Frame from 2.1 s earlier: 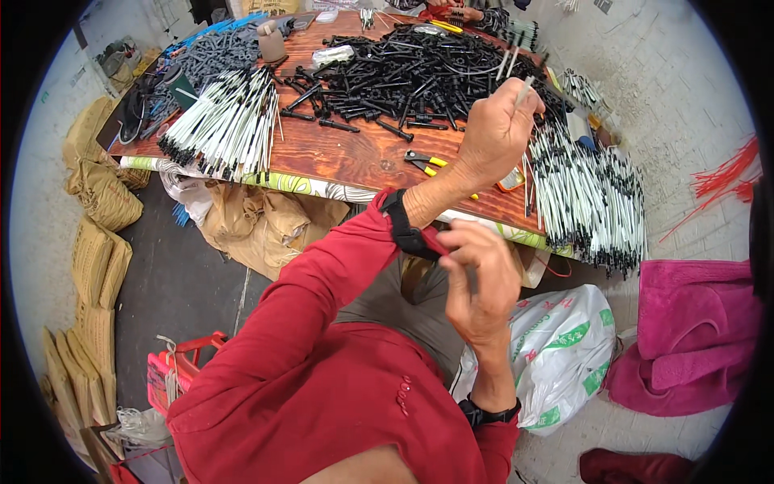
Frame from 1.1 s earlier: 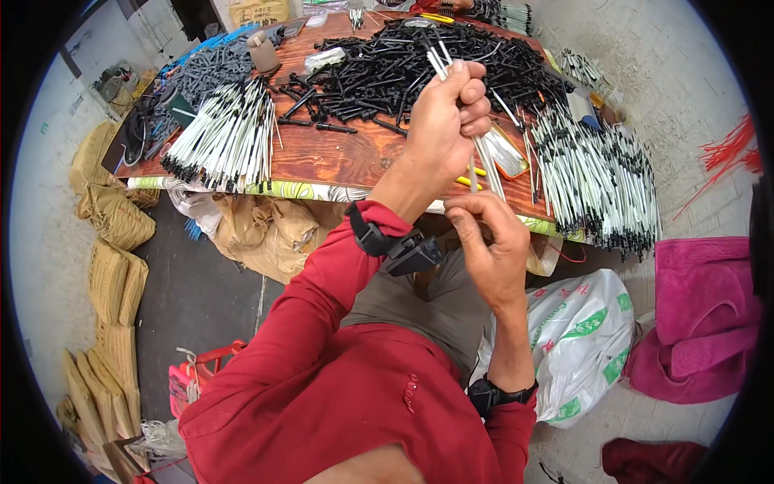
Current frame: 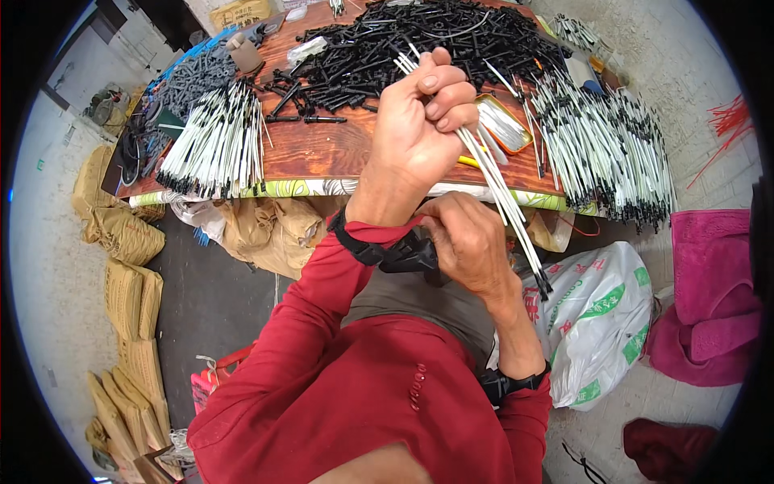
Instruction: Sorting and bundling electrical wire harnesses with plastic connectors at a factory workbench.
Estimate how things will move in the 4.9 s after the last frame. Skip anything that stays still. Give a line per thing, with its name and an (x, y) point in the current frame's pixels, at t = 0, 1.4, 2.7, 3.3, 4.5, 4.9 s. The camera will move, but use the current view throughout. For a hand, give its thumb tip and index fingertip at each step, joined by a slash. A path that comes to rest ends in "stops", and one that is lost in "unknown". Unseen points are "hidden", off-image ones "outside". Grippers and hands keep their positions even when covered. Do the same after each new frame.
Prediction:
bundle of white rods with black connectors: (478, 157) (565, 232) (533, 356) (549, 370) (517, 365) (515, 362)
left hand: (429, 50)/(438, 49) (605, 249)/(601, 241) (530, 365)/(533, 355) (532, 381)/(534, 373) (513, 415)/(522, 412) (521, 420)/(525, 415)
right hand: (422, 222)/(428, 214) (463, 305)/(466, 299) (434, 317)/(426, 298) (448, 312)/(440, 294) (419, 299)/(398, 289) (426, 339)/(412, 334)

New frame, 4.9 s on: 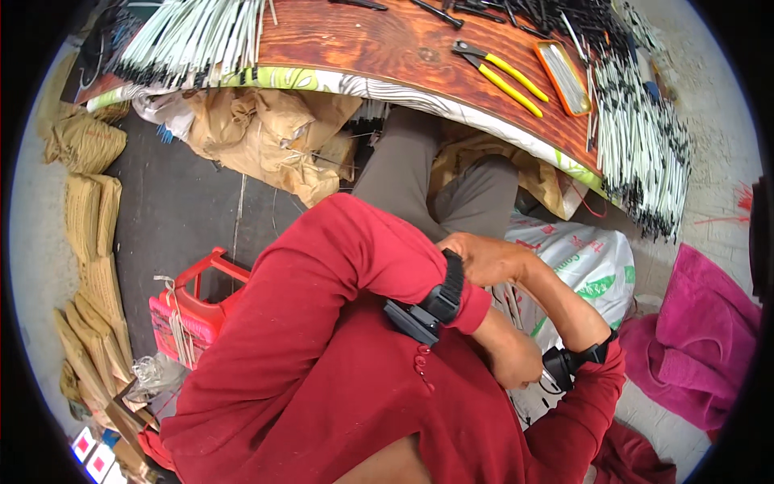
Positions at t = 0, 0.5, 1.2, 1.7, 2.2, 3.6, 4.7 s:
bundle of white rods with black connectors: (513, 324) (506, 323) (502, 209) (489, 103) (511, 86) (540, 116) (532, 83)
left hand: (512, 386)/(513, 379) (508, 379)/(509, 371) (567, 179)/(559, 193) (494, 2)/(492, 5) outside (541, 21)/(559, 39) (556, 97)/(548, 95)
right hand: (439, 292)/(421, 282) (440, 278)/(411, 265) (655, 176)/(642, 151) (463, 253)/(450, 223) (415, 182)/(413, 160) (410, 184)/(401, 177) (381, 248)/(364, 241)

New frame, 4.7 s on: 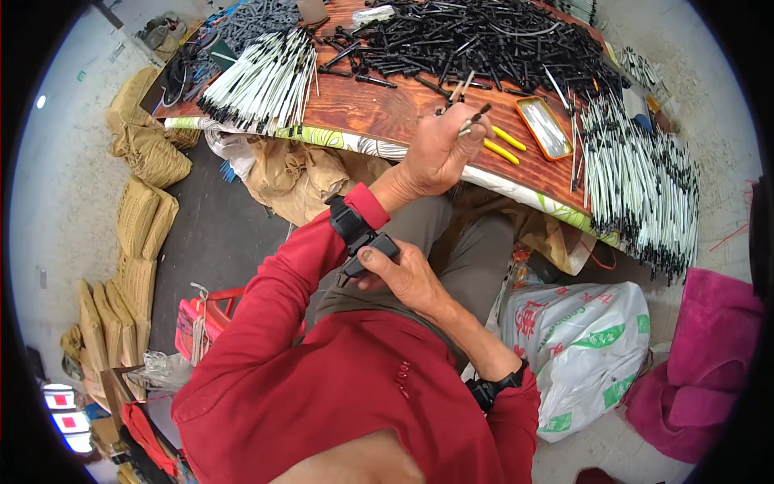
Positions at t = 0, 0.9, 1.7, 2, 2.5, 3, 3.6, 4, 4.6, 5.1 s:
bundle of white rods with black connectors: (466, 121) (430, 176) (450, 181) (462, 177) (447, 172) (458, 169) (455, 172) (454, 175) (452, 180) (464, 188)
left hand: (482, 126)/(485, 130) (444, 128)/(452, 145) (463, 140)/(471, 152) (469, 128)/(479, 140) (453, 119)/(461, 133) (464, 115)/(472, 127) (462, 116)/(469, 127) unknown
right hand: (363, 252)/(359, 257) (437, 196)/(430, 191) (546, 96)/(530, 95) (550, 105)/(539, 109) (585, 172)/(585, 168) (609, 185)/(614, 187) (622, 183)/(631, 189) (630, 186)/(638, 190) (628, 200)/(638, 203) (662, 215)/(655, 219)

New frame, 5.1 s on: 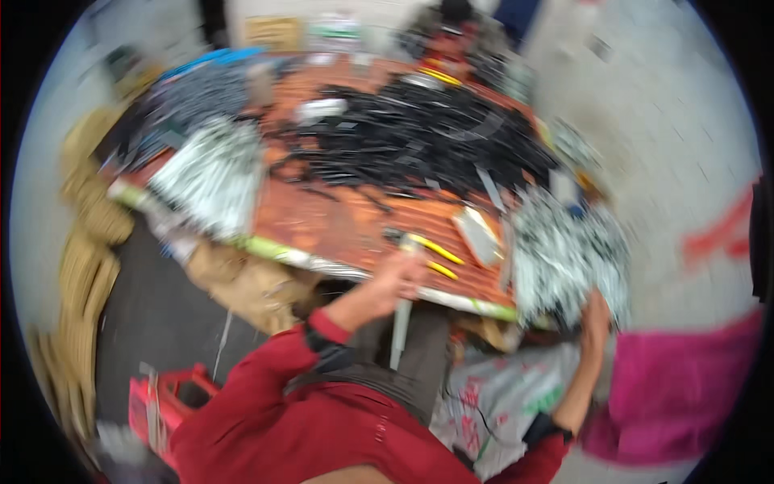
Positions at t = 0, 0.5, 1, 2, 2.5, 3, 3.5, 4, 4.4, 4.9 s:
bundle of white rods with black connectors: (403, 305) (401, 301) (394, 292) (398, 269) (400, 264) (389, 285) (396, 291) (390, 289) (403, 272) (388, 260)
white jointed rod with black connectors: hidden (552, 242) (528, 249) (430, 263) (419, 268) (413, 284) (418, 285) (406, 283) hidden hidden
white jointed rod with black connectors: hidden hidden hidden hidden hidden hidden hidden (533, 260) (475, 250) (446, 237)
left hand: (413, 254)/(415, 263) (414, 246)/(425, 256) (402, 240)/(413, 247) (385, 216)/(397, 212) (390, 209)/(407, 202) (378, 217)/(389, 230) (393, 226)/(403, 241) (383, 224)/(397, 236) (403, 214)/(420, 213) (376, 205)/(394, 200)
right hand: (590, 286)/(583, 291) (585, 248)/(580, 252) (551, 254)/(550, 254) (448, 307)/(453, 306) (427, 325)/(430, 322) (551, 278)/(559, 273) (500, 294)/(508, 303) (543, 277)/(540, 288) (509, 301)/(509, 304) (485, 286)/(486, 289)

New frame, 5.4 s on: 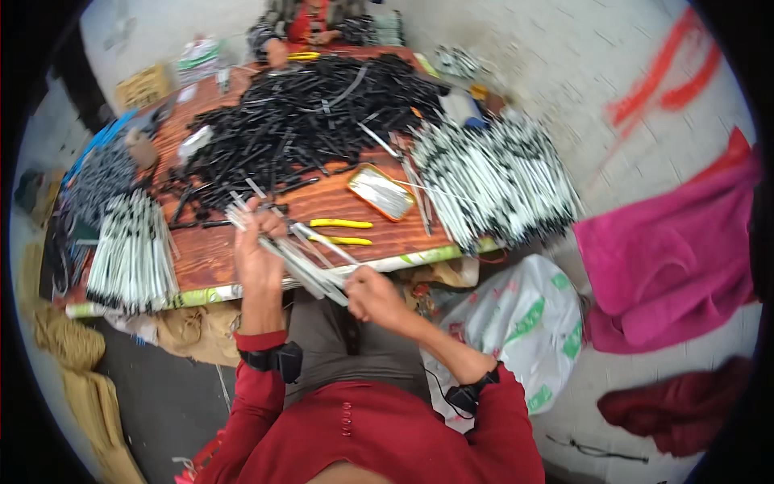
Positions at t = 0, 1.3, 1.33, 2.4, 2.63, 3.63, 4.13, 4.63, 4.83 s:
bundle of white rods with black connectors: (288, 255) (309, 285) (307, 287) (313, 288) (316, 287) (320, 295) (307, 287) (286, 285) (286, 279)
white jointed rod with black connectors: (314, 242) (324, 269) (321, 269) (327, 272) (330, 272) (333, 277) (319, 268) (295, 263) (296, 256)
white jointed rod with black connectors: hidden (408, 156) (408, 156) (408, 156) (409, 154) (410, 156) (379, 146) (350, 142) (343, 163)
left hand: (245, 212)/(258, 197) (272, 229)/(284, 229) (271, 231)/(282, 231) (284, 238)/(294, 238) (287, 239)/(297, 239) (289, 240)/(301, 244) (274, 232)/(285, 234) (245, 232)/(255, 233) (246, 225)/(258, 225)
right hand: (350, 285)/(353, 289) (432, 218)/(441, 214) (436, 217)/(444, 213) (417, 200)/(425, 199) (434, 190)/(441, 190) (455, 160)/(462, 171) (439, 173)/(443, 178) (416, 168)/(415, 160) (406, 187)/(404, 174)

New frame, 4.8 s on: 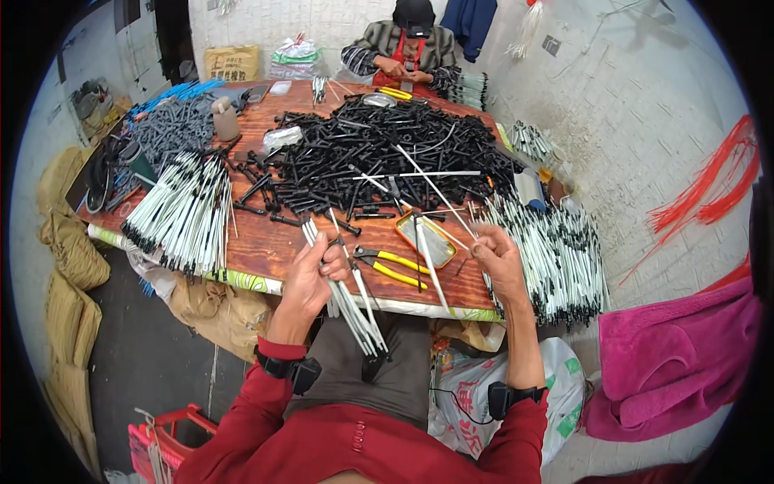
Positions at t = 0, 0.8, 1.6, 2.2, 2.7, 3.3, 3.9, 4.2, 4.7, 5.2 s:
bundle of white rods with black connectors: (342, 294) (357, 281) (371, 289) (357, 286) (358, 293) (353, 300) (359, 301) stops
white jointed rod with black connectors: (423, 208) (394, 255) (395, 265) (396, 282) (373, 275) (368, 283) (370, 282) (380, 286) stops
white jointed rod with black connectors: hidden hidden hidden hidden hidden (488, 251) (477, 275) (490, 268) (489, 259) (448, 241)
left hand: (321, 234)/(332, 237) (336, 229)/(355, 223) (361, 241)/(370, 230) (349, 237)/(358, 234) (340, 235)/(351, 232) (338, 242)/(351, 242) (341, 242)/(353, 243) (352, 246)/(362, 248) stops
right hand: (472, 246)/(472, 234) (437, 303)/(441, 303) (413, 315)/(416, 313) (409, 326)/(417, 325) (466, 300)/(471, 304) (501, 273)/(506, 273) (477, 310)/(487, 315) (499, 299)/(495, 312) (506, 301)/(504, 317) (473, 300)/(467, 315)

